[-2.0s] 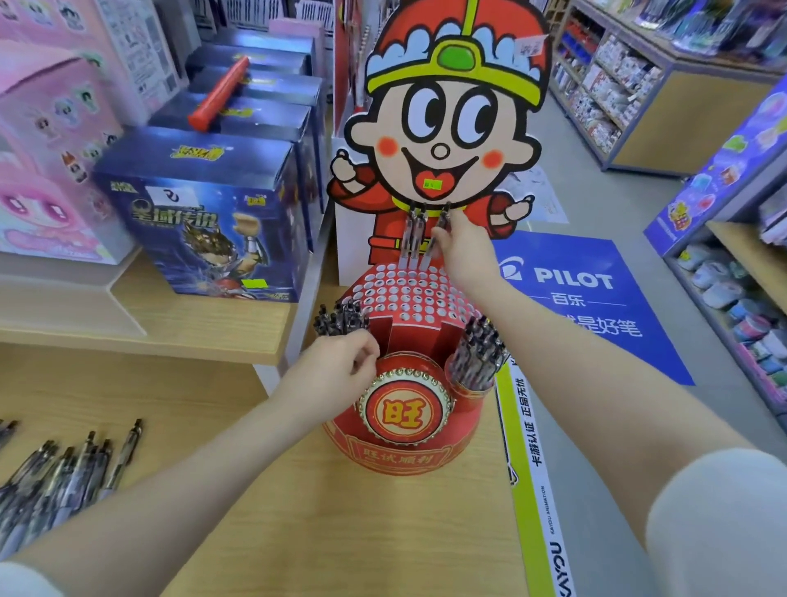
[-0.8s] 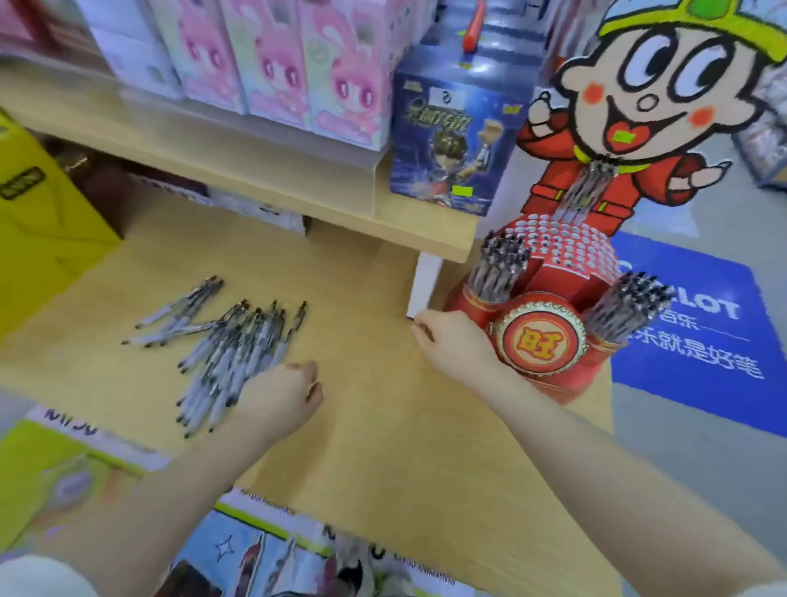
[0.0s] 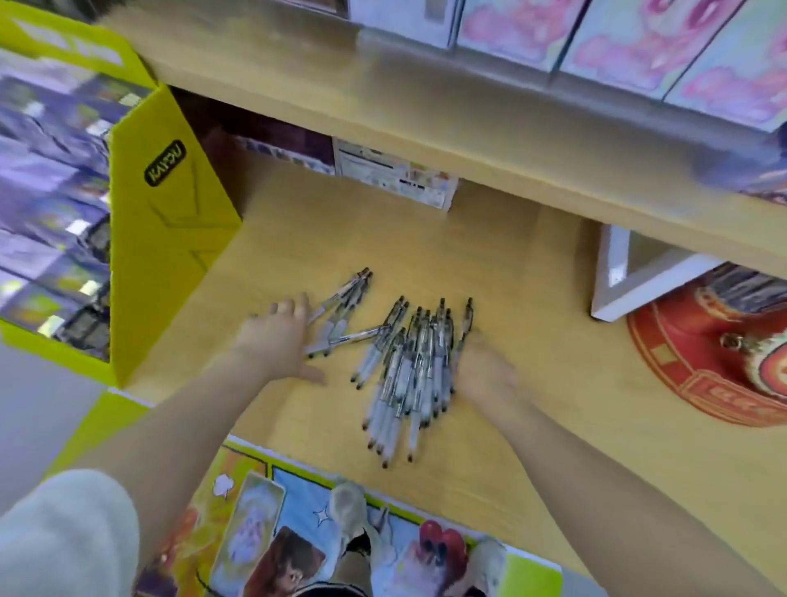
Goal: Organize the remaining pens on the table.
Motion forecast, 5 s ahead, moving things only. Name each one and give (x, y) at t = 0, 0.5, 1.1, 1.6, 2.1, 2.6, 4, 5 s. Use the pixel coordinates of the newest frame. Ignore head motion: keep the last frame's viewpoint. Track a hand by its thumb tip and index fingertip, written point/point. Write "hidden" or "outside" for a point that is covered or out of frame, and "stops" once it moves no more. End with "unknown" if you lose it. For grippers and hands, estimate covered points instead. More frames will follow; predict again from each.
pile of black and clear pens: (412, 369) (391, 361) (393, 363) (396, 365) (392, 366) (387, 361) (406, 373) (456, 341)
bunch of black and clear pens: hidden hidden hidden hidden hidden hidden (371, 338) (366, 291)
left hand: (331, 377)/(302, 289) (332, 425)/(325, 324) (358, 463)/(338, 406) (357, 416)/(334, 368) (342, 419)/(317, 341) (370, 379)/(342, 302) (387, 365)/(338, 320) (351, 314)/(341, 301)
right hand: (477, 370)/(482, 333) (454, 329)/(442, 289) (387, 292)/(353, 280) (362, 285)/(363, 283) (335, 287)/(331, 277) (435, 344)/(415, 294) (447, 332)/(445, 334) (471, 315)/(461, 309)

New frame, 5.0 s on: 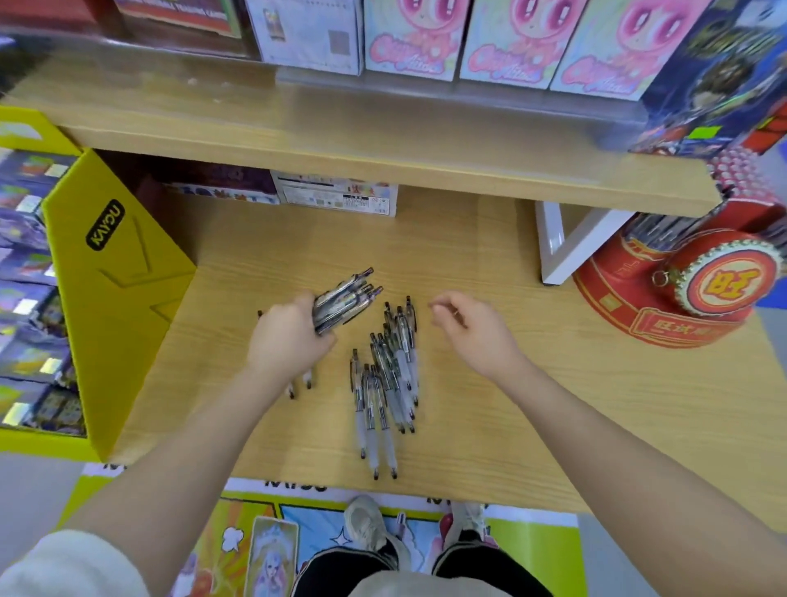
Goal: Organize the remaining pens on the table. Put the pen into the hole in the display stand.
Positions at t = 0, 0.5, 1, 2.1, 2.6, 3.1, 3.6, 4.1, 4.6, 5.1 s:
bunch of black and clear pens: (334, 305) (504, 315) (702, 295) outside (780, 155) (781, 168) outside (758, 230) (713, 231) (695, 226)
black and clear pen: hidden hidden hidden outside (785, 113) outside outside hidden hidden hidden
left hand: (326, 331)/(313, 320) (480, 328)/(472, 314) (666, 320)/(655, 305) outside/(765, 182) outside/(761, 160) outside/(765, 177) outside/(781, 209) (755, 253)/(734, 239) (712, 251)/(690, 240) (704, 242)/(680, 227)
right hand: (436, 305)/(426, 302) (533, 328)/(527, 321) (743, 288)/(756, 304) outside outside outside outside outside outside outside

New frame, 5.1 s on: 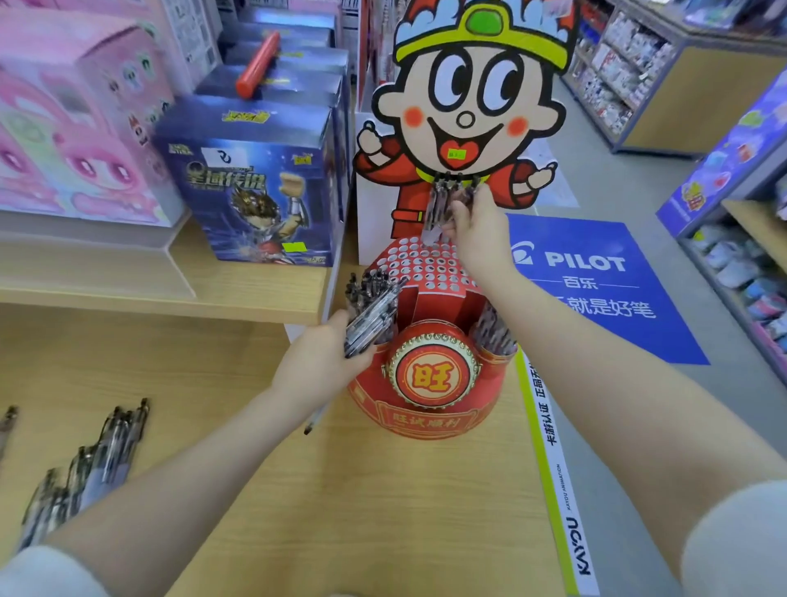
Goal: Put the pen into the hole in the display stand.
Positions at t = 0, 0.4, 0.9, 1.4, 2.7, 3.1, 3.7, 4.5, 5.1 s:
bunch of black and clear pens: (369, 325) (371, 329) (373, 330) (388, 347) (392, 323) (395, 314) (395, 316) (396, 357) (398, 327)
black and clear pen: (445, 222) (429, 219) (431, 218) hidden hidden hidden hidden hidden hidden
black and clear pen: hidden hidden hidden (409, 326) (459, 221) (445, 219) (441, 219) hidden hidden
black and clear pen: hidden hidden hidden hidden hidden hidden hidden (434, 317) (490, 218)
left hand: (375, 341)/(358, 326) (379, 346)/(362, 331) (382, 348)/(364, 329) (396, 363)/(376, 350) (398, 332)/(382, 314) (402, 325)/(386, 310) (402, 326)/(385, 310) (403, 366)/(383, 357) (403, 334)/(388, 312)
right hand: (457, 201)/(456, 203) (430, 203)/(440, 211) (427, 222)/(447, 242) (414, 325)/(412, 318) (474, 200)/(469, 205) (453, 203)/(461, 223) (446, 224)/(455, 249) (451, 289)/(454, 305) (504, 205)/(497, 215)

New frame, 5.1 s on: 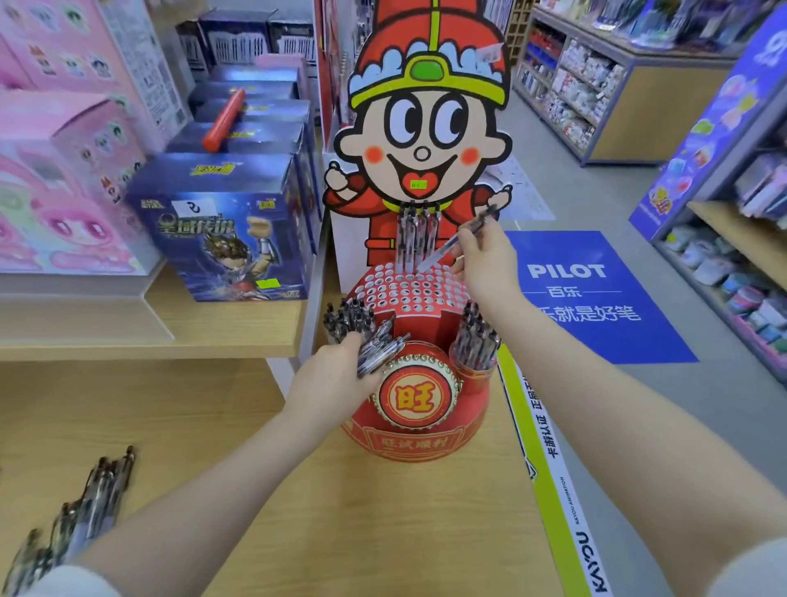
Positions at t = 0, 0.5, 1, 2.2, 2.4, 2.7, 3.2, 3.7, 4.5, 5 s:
bunch of black and clear pens: (378, 352) (373, 351) (369, 356) (368, 385) (371, 377) (369, 364) (385, 351) (381, 353) (387, 346) (380, 351)
black and clear pen: (455, 241) (428, 236) (424, 243) hidden hidden hidden hidden hidden hidden hidden
black and clear pen: hidden hidden hidden (396, 354) (394, 346) (395, 327) (463, 238) (445, 237) (433, 242) hidden
left hand: (382, 359)/(367, 338) (379, 355)/(358, 339) (383, 363)/(353, 347) (381, 392)/(356, 380) (384, 387)/(364, 373) (389, 373)/(371, 363) (402, 361)/(382, 351) (393, 357)/(378, 344) (401, 354)/(383, 341) (390, 357)/(378, 339)
right hand: (466, 228)/(461, 239) (430, 217)/(433, 225) (431, 238)/(439, 246) (408, 331)/(417, 350) (406, 312)/(417, 342) (393, 330)/(401, 348) (475, 229)/(470, 244) (453, 220)/(455, 232) (436, 236)/(447, 245) (405, 279)/(416, 303)

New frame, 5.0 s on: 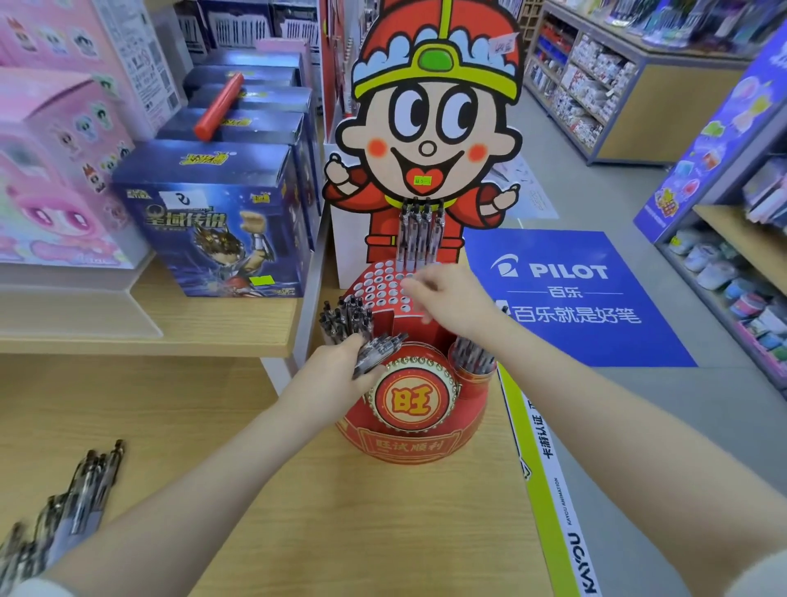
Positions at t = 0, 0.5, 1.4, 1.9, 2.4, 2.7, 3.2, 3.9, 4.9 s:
bunch of black and clear pens: (376, 352) (361, 369) (368, 353) (366, 349) (363, 353) (371, 366) (360, 371) (358, 363) hidden
black and clear pen: hidden (394, 346) (426, 245) (401, 248) (400, 243) hidden hidden hidden hidden
black and clear pen: hidden hidden hidden hidden hidden hidden (386, 335) (422, 247) hidden
left hand: (387, 358)/(375, 339) (371, 375)/(360, 367) (384, 357)/(376, 347) (364, 360)/(358, 367) (368, 357)/(365, 351) (387, 367)/(377, 354) (384, 367)/(359, 378) (359, 361)/(355, 378) (360, 365)/(362, 370)
right hand: (405, 278)/(415, 304) (407, 331)/(404, 328) (437, 228)/(440, 232) (399, 236)/(414, 244) (392, 270)/(400, 305) (386, 337)/(396, 353) (382, 335)/(380, 336) (431, 224)/(438, 234) (386, 293)/(416, 320)

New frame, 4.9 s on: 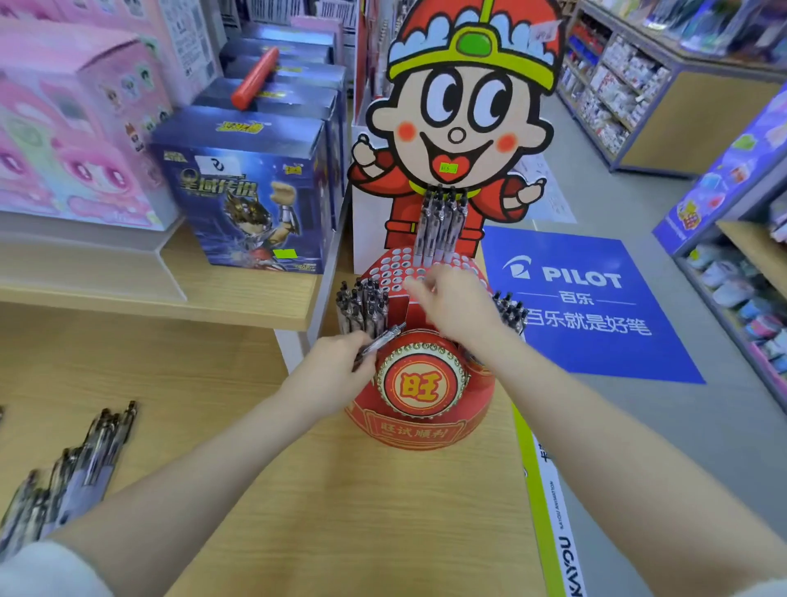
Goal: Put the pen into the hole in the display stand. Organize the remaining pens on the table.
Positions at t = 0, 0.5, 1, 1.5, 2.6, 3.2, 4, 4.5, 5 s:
pile of black and clear pens: (74, 478) (74, 478) (74, 478) (74, 478) (74, 478) (74, 478) (55, 509) (31, 516) (50, 512)
black and clear pen: (380, 341) (407, 341) (425, 305) (451, 241) hidden hidden hidden hidden hidden
black and clear pen: hidden hidden hidden hidden hidden outside (14, 460) outside (15, 488)
black and clear pen: outside outside outside outside outside outside (63, 453) (36, 468) (41, 470)
left hand: (373, 346)/(374, 351) (389, 356)/(398, 317) (403, 346)/(396, 346) (377, 331)/(381, 336) (331, 389)/(333, 390) (27, 479)/(39, 467) (2, 487)/(12, 467) outside outside/(13, 570)
right hand: (404, 278)/(432, 307) (406, 335)/(415, 354) (426, 291)/(425, 302) (455, 234)/(460, 249) (414, 314)/(433, 341) (208, 462)/(239, 451) (68, 497)/(103, 464) (56, 465)/(105, 445) (68, 410)/(97, 383)

